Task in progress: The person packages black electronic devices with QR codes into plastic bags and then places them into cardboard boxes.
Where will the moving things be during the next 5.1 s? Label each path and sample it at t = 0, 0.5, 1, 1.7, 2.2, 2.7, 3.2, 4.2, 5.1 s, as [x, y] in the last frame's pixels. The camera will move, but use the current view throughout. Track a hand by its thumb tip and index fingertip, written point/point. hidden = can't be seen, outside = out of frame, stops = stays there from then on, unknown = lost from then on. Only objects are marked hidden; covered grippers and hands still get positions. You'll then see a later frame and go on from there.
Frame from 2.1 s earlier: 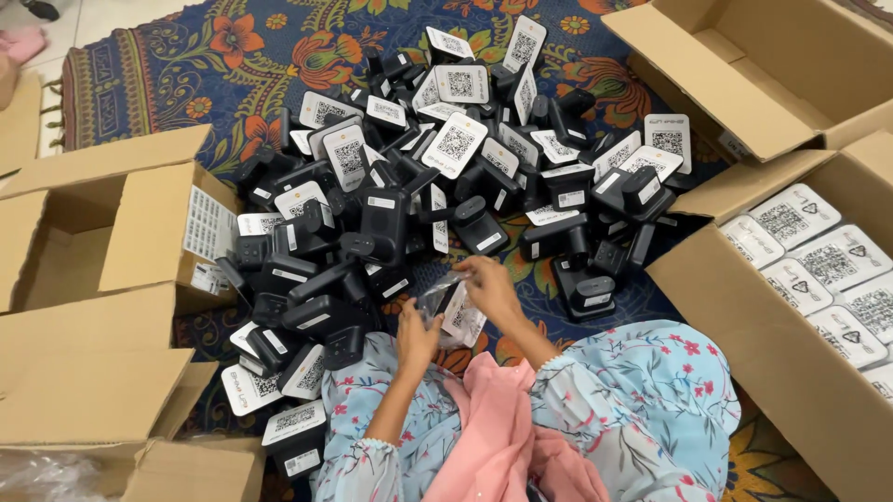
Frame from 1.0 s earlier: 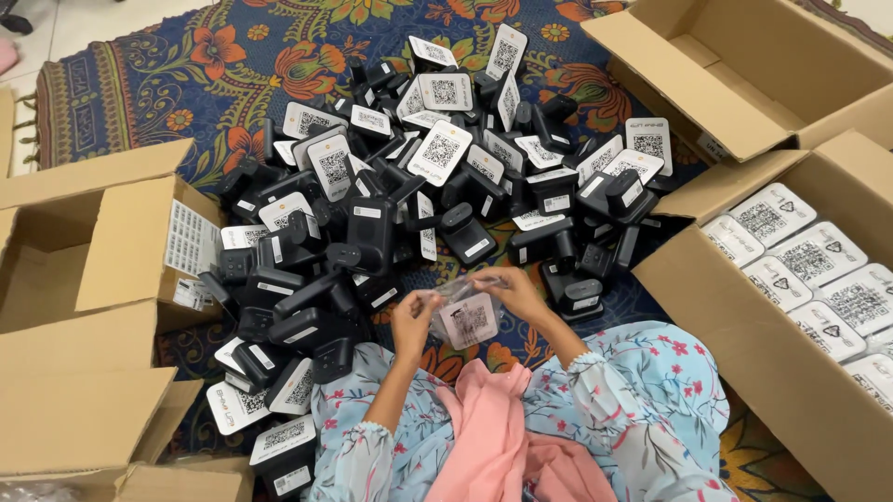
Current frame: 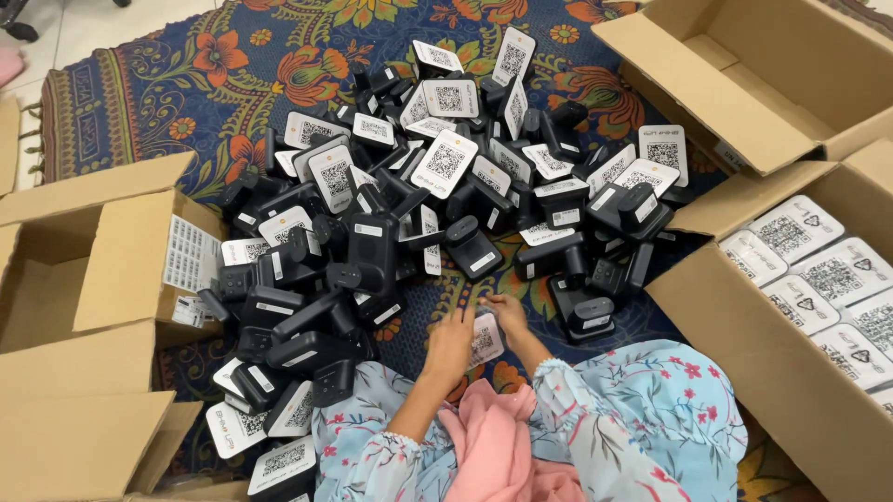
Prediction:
black QR code device: [481, 339] [545, 268] [792, 219] [765, 208] [775, 211] stops
clear plastic bag: [480, 333] [545, 268] [792, 212] [767, 205] [775, 209] stops
black QR code device: [582, 307] [582, 307] [582, 307] [582, 307] [582, 307] [582, 307] [582, 307] [582, 307] [560, 292]
clear plastic bag: hidden hidden hidden hidden hidden hidden [20, 468] [407, 334] [464, 304]
left hand: [477, 334]/[470, 309] [514, 283]/[508, 264] [719, 235]/[724, 200] [707, 251]/[728, 221] [511, 223]/[514, 198] [112, 370]/[114, 360] [70, 455]/[54, 451] [420, 303]/[442, 260] [445, 288]/[439, 277]
right hand: [480, 300]/[479, 301] [551, 283]/[548, 267] [770, 246]/[825, 204] [746, 236]/[801, 205] [522, 205]/[538, 182] [182, 385]/[175, 371] outside [437, 315]/[428, 279] [575, 305]/[568, 276]

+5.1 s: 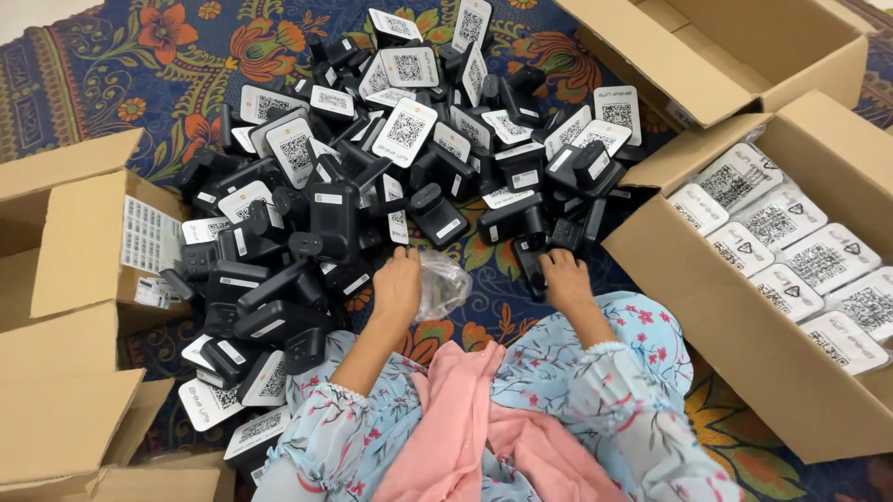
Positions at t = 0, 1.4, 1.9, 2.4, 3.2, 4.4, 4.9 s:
black QR code device: [537, 269] [482, 276] [478, 281] [466, 297] [455, 291] [454, 291] [459, 321]
clear plastic bag: [440, 286] [422, 290] [427, 300] [370, 261] [362, 261] [451, 281] [457, 296]
left hand: [420, 271]/[413, 260] [408, 254]/[399, 257] [429, 238]/[424, 239] [436, 245]/[434, 241] [435, 235]/[438, 236] [467, 287]/[469, 278] [444, 274]/[436, 276]
right hand: [551, 282]/[543, 253] [500, 284]/[504, 276] [518, 280]/[502, 273] [496, 294]/[489, 291] [486, 292]/[479, 289] [469, 283]/[465, 291] [459, 284]/[460, 283]

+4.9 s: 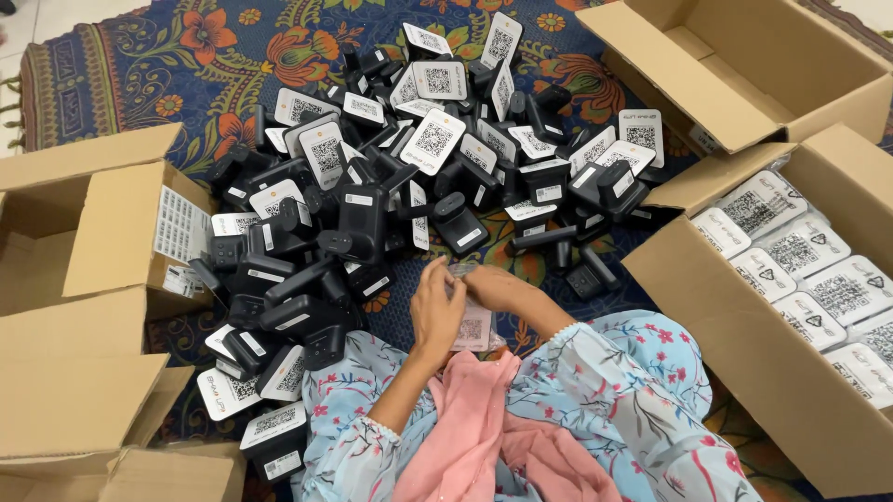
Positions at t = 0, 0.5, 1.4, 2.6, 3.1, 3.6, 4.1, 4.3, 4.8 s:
black QR code device: [470, 328] [461, 327] [463, 328] [472, 316] [568, 253] [818, 228] [795, 238] [796, 234] [804, 238]
clear plastic bag: [469, 303] [458, 298] [460, 306] [471, 313] [562, 236] [822, 220] [798, 233] [800, 230] [806, 234]
left hand: [458, 280]/[450, 282] [406, 282]/[414, 273] [430, 280]/[440, 280] [465, 305]/[450, 295] [529, 272]/[525, 249] [739, 236]/[742, 208] [717, 257]/[729, 237] [719, 263]/[732, 241] [552, 222]/[558, 201]
right hand: [470, 292]/[471, 291] [500, 279]/[498, 271] [486, 287]/[475, 280] [494, 276]/[490, 283] [562, 271]/[571, 247] [785, 251]/[847, 202] [765, 260]/[815, 227] [765, 257]/[814, 228] [566, 213]/[582, 189]

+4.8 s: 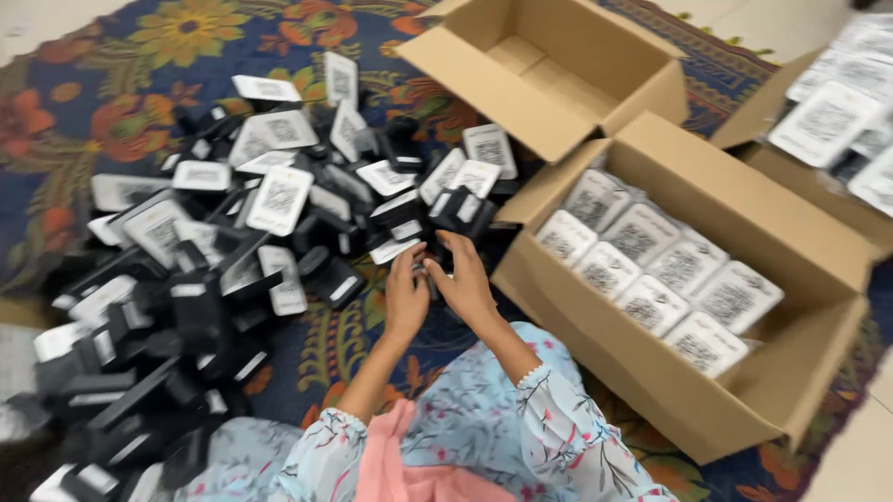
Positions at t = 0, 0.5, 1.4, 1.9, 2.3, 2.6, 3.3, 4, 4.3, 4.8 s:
clear plastic bag: hidden hidden outside outside outside [257, 372] [308, 379] [354, 383] [350, 393] [334, 382]
left hand: [421, 270]/[422, 246] outside outside outside outside [224, 369]/[221, 342] [247, 409]/[211, 397] [334, 375]/[329, 367] [301, 392]/[300, 382] [295, 393]/[297, 362]
right hand: [429, 261]/[441, 231] [62, 500]/[53, 468] outside outside outside [269, 406]/[246, 417] [384, 349]/[388, 352] [359, 372]/[370, 338] [386, 364]/[389, 335] [398, 319]/[416, 296]

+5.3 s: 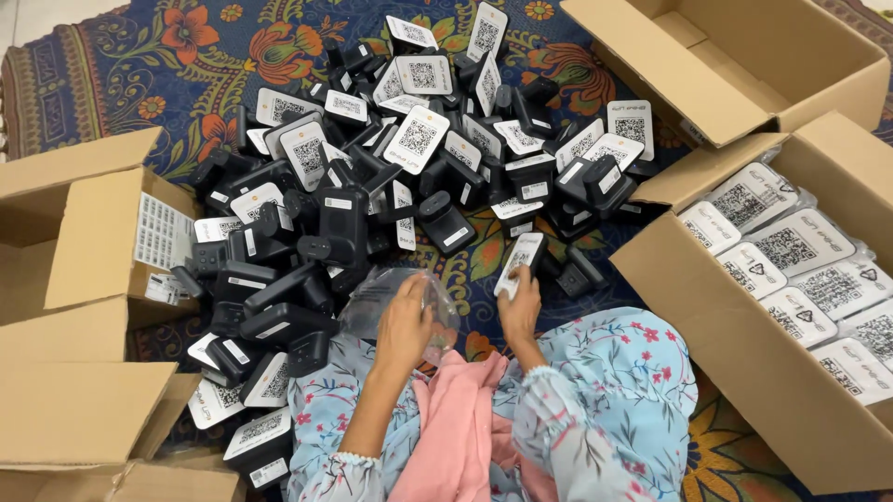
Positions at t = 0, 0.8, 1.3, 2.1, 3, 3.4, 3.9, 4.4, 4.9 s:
black QR code device: [520, 265] [475, 302] [461, 323] [444, 306] [450, 330] [454, 329] [456, 335] [459, 333] [466, 332]
clear plastic bag: [398, 307] [419, 328] [434, 342] [450, 293] [449, 297] [450, 299] [457, 315] [457, 315] [466, 326]
left hand: [426, 308]/[424, 278] [411, 291]/[439, 263] [431, 307]/[454, 276] [474, 314]/[467, 284] [386, 243]/[389, 224] [426, 301]/[414, 275] [444, 290]/[451, 292] [445, 298]/[447, 276] [473, 317]/[467, 301]
right hand: [503, 289]/[514, 274] [518, 300]/[501, 298] [490, 317]/[487, 320] [468, 307]/[468, 299] [517, 226]/[516, 217] [476, 300]/[494, 266] [469, 299]/[461, 285] [459, 287]/[454, 272] [482, 292]/[477, 293]

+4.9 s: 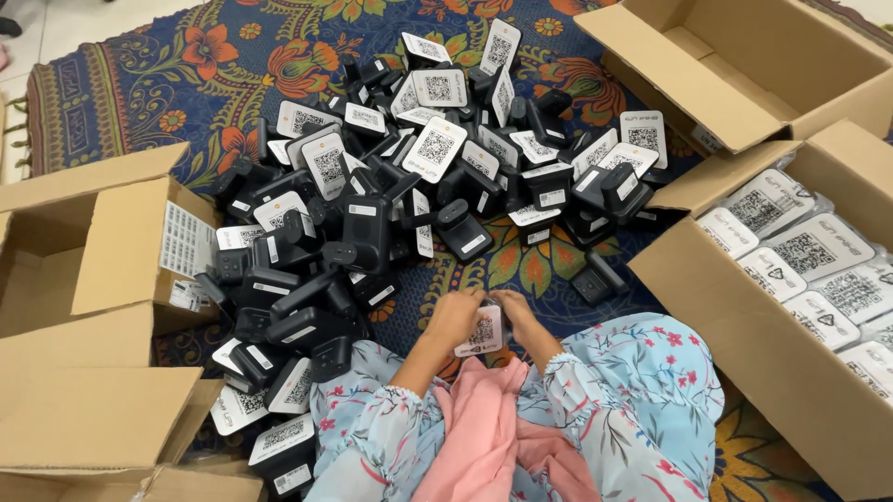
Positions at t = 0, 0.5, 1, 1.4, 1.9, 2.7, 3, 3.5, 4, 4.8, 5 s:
black QR code device: [479, 330] [520, 252] [730, 217] [702, 228] [697, 226] [724, 225] stops
clear plastic bag: [479, 325] [524, 251] [728, 208] [705, 225] [700, 222] [724, 223] stops
black QR code device: [597, 278] [597, 278] [597, 278] [597, 278] [597, 278] [472, 279] [390, 270] stops
clear plastic bag: hidden hidden hidden hidden hidden hidden hidden [143, 492] [131, 489] [407, 288] [472, 272]
left hand: [487, 316]/[480, 300] [492, 266]/[491, 262] [690, 224]/[693, 190] [677, 217]/[688, 203] [684, 221]/[696, 188] [436, 303]/[440, 268] [281, 299]/[266, 274] [112, 489]/[101, 487] [101, 486]/[98, 476] [378, 286]/[380, 286] [387, 266]/[401, 274]
right hand: [493, 293]/[488, 294] [537, 270]/[520, 267] [724, 229]/[758, 202] [696, 246]/[735, 229] [709, 242]/[746, 227] [469, 306]/[471, 275] [326, 312]/[325, 277] outside/[144, 490] outside/[136, 492] [439, 264]/[432, 266] [519, 251]/[508, 255]

